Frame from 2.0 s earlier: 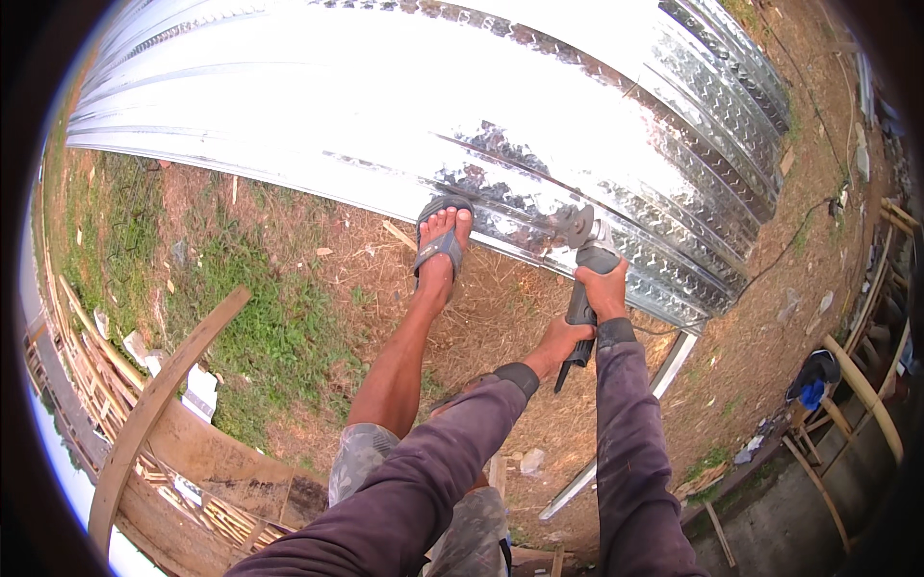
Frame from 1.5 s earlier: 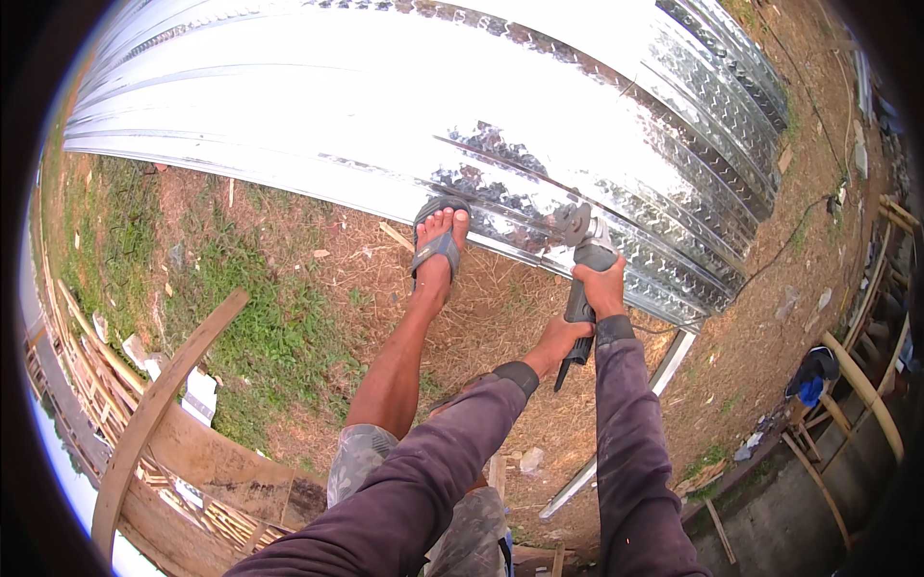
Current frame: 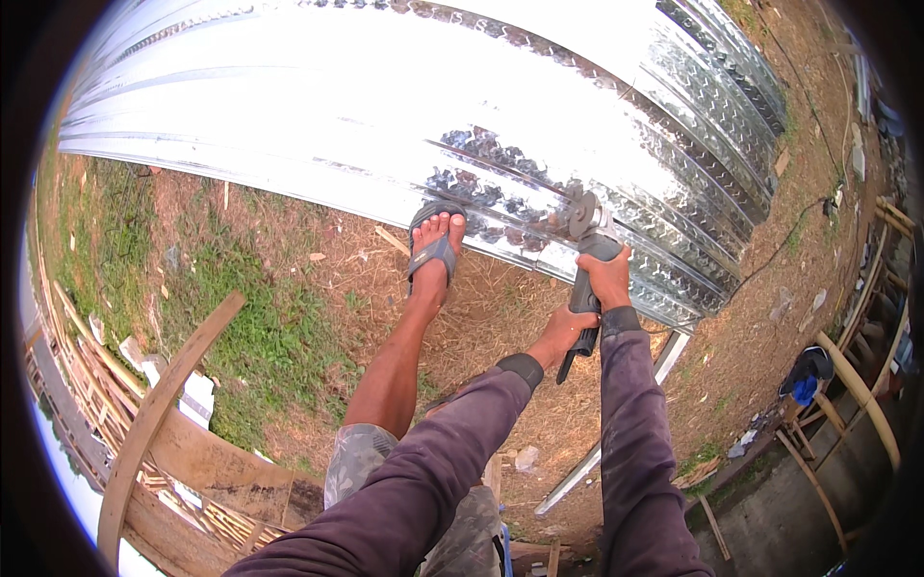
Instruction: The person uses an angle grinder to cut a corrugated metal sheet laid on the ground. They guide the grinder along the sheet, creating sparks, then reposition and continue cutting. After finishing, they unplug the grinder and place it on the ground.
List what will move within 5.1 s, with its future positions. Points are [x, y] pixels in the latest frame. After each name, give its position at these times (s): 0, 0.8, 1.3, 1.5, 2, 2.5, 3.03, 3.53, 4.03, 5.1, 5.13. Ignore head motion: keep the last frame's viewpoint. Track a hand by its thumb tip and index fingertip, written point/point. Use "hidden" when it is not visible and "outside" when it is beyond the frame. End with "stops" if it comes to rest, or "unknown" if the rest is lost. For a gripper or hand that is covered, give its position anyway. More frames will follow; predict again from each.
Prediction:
grey angle grinder: [592, 265] [599, 254] [603, 249] [601, 248] [602, 248] [611, 235] [619, 228] [625, 225] [616, 222] stops
left hand: [599, 317]/[597, 316] [605, 307]/[605, 304] [608, 303]/[608, 301] [608, 300]/[608, 300] [608, 299]/[608, 298] [618, 287]/[615, 286] [629, 281]/[625, 282] [635, 279]/[632, 277] [627, 275]/[625, 274] stops
right hand: [581, 257]/[614, 244] [589, 245]/[621, 232] [593, 241]/[626, 227] [592, 239]/[626, 225] [591, 239]/[624, 224] [599, 226]/[633, 214] [609, 218]/[637, 209] [613, 217]/[639, 206] [603, 214]/[633, 205] stops

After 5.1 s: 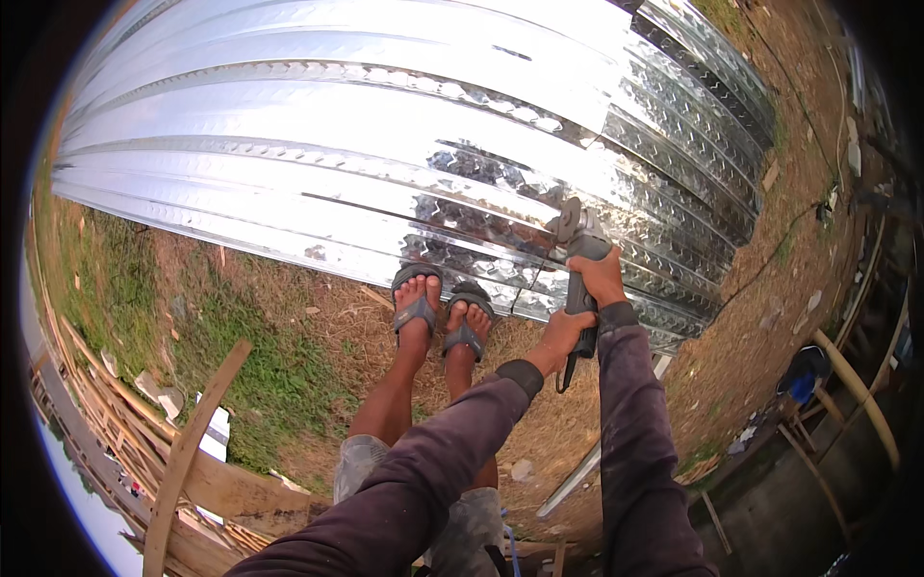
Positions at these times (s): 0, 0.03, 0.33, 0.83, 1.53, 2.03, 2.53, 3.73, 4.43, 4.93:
grey angle grinder: [583, 270] [582, 269] [584, 257] [584, 257] [586, 253] [589, 251] [587, 251] [596, 237] [597, 231] [601, 225]
left hand: [594, 316]/[595, 317] [594, 316]/[595, 317] [597, 306]/[596, 309] [597, 304]/[598, 308] [600, 299]/[599, 303] [603, 299]/[603, 304] [601, 298]/[600, 303] [608, 285]/[609, 287] [610, 280]/[612, 285] [616, 273]/[616, 277]
right hand: [571, 259]/[599, 244] [571, 259]/[598, 244] [572, 247]/[601, 233] [573, 246]/[602, 236] [574, 245]/[604, 233] [577, 245]/[604, 231] [574, 244]/[603, 232] [582, 230]/[613, 216] [585, 224]/[614, 211] [588, 219]/[617, 207]

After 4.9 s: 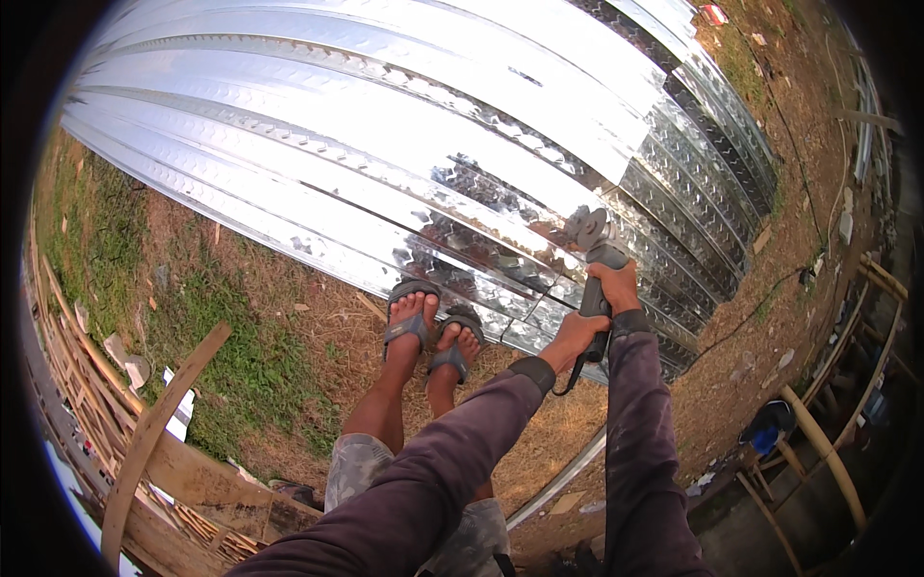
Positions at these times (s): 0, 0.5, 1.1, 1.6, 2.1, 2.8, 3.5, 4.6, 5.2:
grey angle grinder: [599, 274] [602, 270] [603, 268] [603, 267] [603, 263] [605, 262] [611, 255] stops
left hand: [609, 321]/[607, 325] [611, 317]/[611, 320] [610, 318]/[611, 321] [612, 316]/[613, 321] [613, 312]/[613, 319] [613, 309]/[613, 315] [620, 302]/[618, 311] stops
right hand: [588, 266]/[615, 258] [590, 261]/[620, 251] [591, 260]/[620, 252] [593, 260]/[623, 251] [592, 257]/[621, 248] [593, 254]/[618, 247] [601, 246]/[626, 238] [602, 242]/[627, 236] [597, 247]/[621, 239]

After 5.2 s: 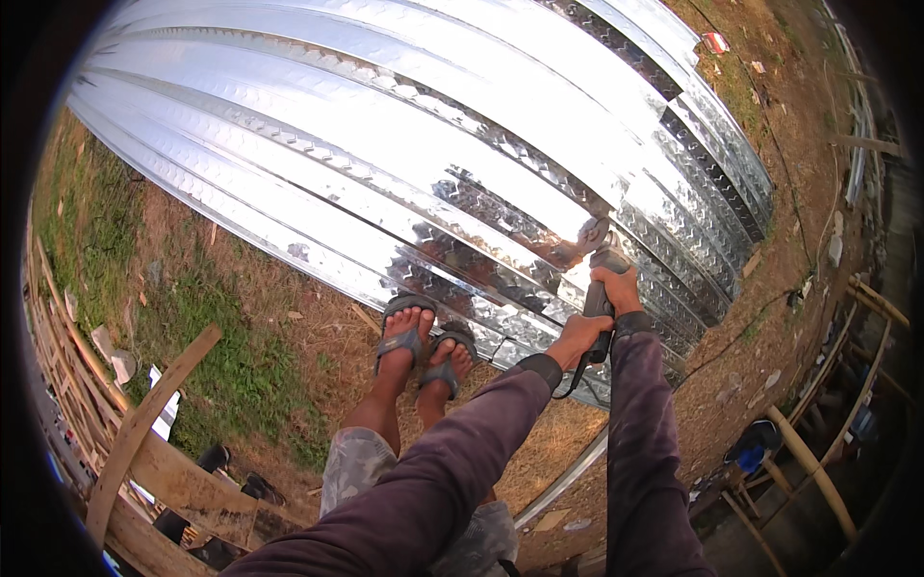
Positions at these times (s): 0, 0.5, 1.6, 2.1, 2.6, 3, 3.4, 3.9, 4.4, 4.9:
grey angle grinder: [603, 277] [605, 403] outside outside [775, 526] [824, 451] [804, 366] [791, 328] [794, 329] [806, 329]
black power cord with plug: [733, 338] [733, 338] [625, 441] [659, 421] [739, 389] [795, 327] [803, 352] [750, 272] [745, 258] [747, 267]
left hand: [612, 323]/[610, 330] [593, 459]/[578, 430] [509, 576]/[522, 566] [710, 525]/[716, 519] [819, 446]/[821, 440] [849, 379]/[849, 374] [779, 369]/[772, 366] [782, 291]/[782, 286] [791, 285]/[787, 280] [799, 285]/[794, 285]
right hand: [591, 269]/[615, 261] [607, 390]/[622, 381] [625, 567]/[621, 555] outside [771, 517]/[763, 512] [815, 445]/[810, 436] [794, 362]/[785, 357] [784, 324]/[779, 324] [785, 331]/[782, 333] [799, 291]/[790, 291]

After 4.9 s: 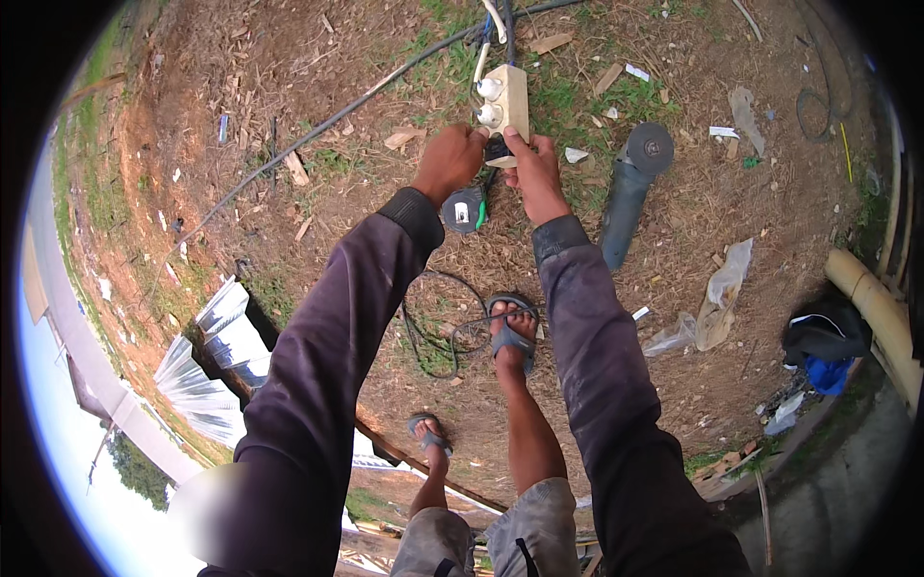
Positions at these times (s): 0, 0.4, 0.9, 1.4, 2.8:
black power cord with plug: [491, 147] [472, 121] [513, 136] [558, 92] [413, 123]
cream power strip: [505, 113] [493, 90] [519, 107] [542, 94] [545, 112]
left hand: [481, 133]/[471, 151] [463, 116]/[455, 131] [497, 129]/[488, 145] [533, 121]/[523, 154] [426, 168]/[421, 182]
right hand: [507, 130]/[517, 139] [469, 115]/[511, 119] [527, 110]/[516, 139] [547, 103]/[537, 123] [492, 201]/[504, 206]

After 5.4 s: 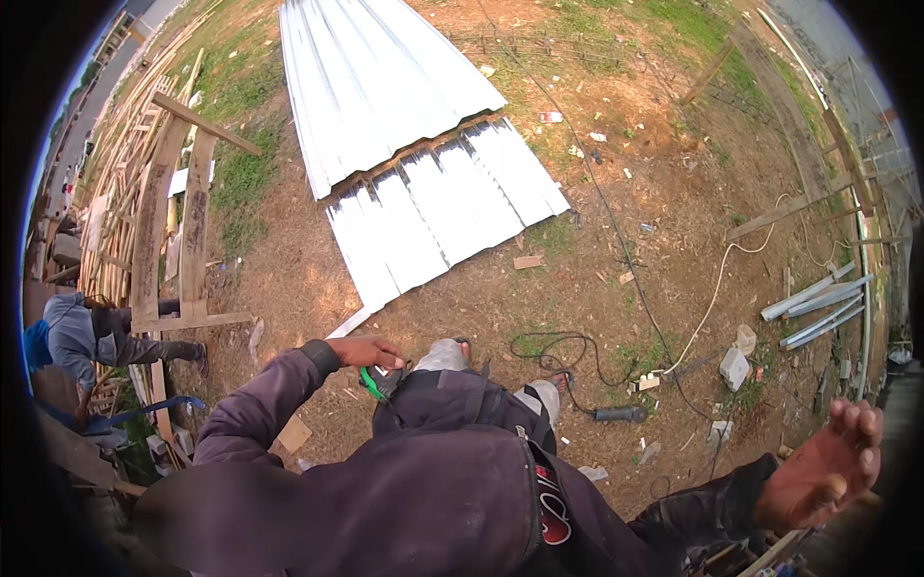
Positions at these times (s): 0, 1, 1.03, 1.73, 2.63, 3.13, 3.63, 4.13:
black and green tape measure: [381, 379] [587, 462] [583, 468] [566, 449] [633, 425] [621, 418] [620, 417] hidden
left hand: [406, 361]/[408, 364] [436, 437]/[447, 438] [437, 433]/[449, 435] [538, 402]/[539, 390] [563, 424]/[574, 425] [588, 407]/[591, 403] [590, 413]/[602, 409] [593, 414]/[603, 411]

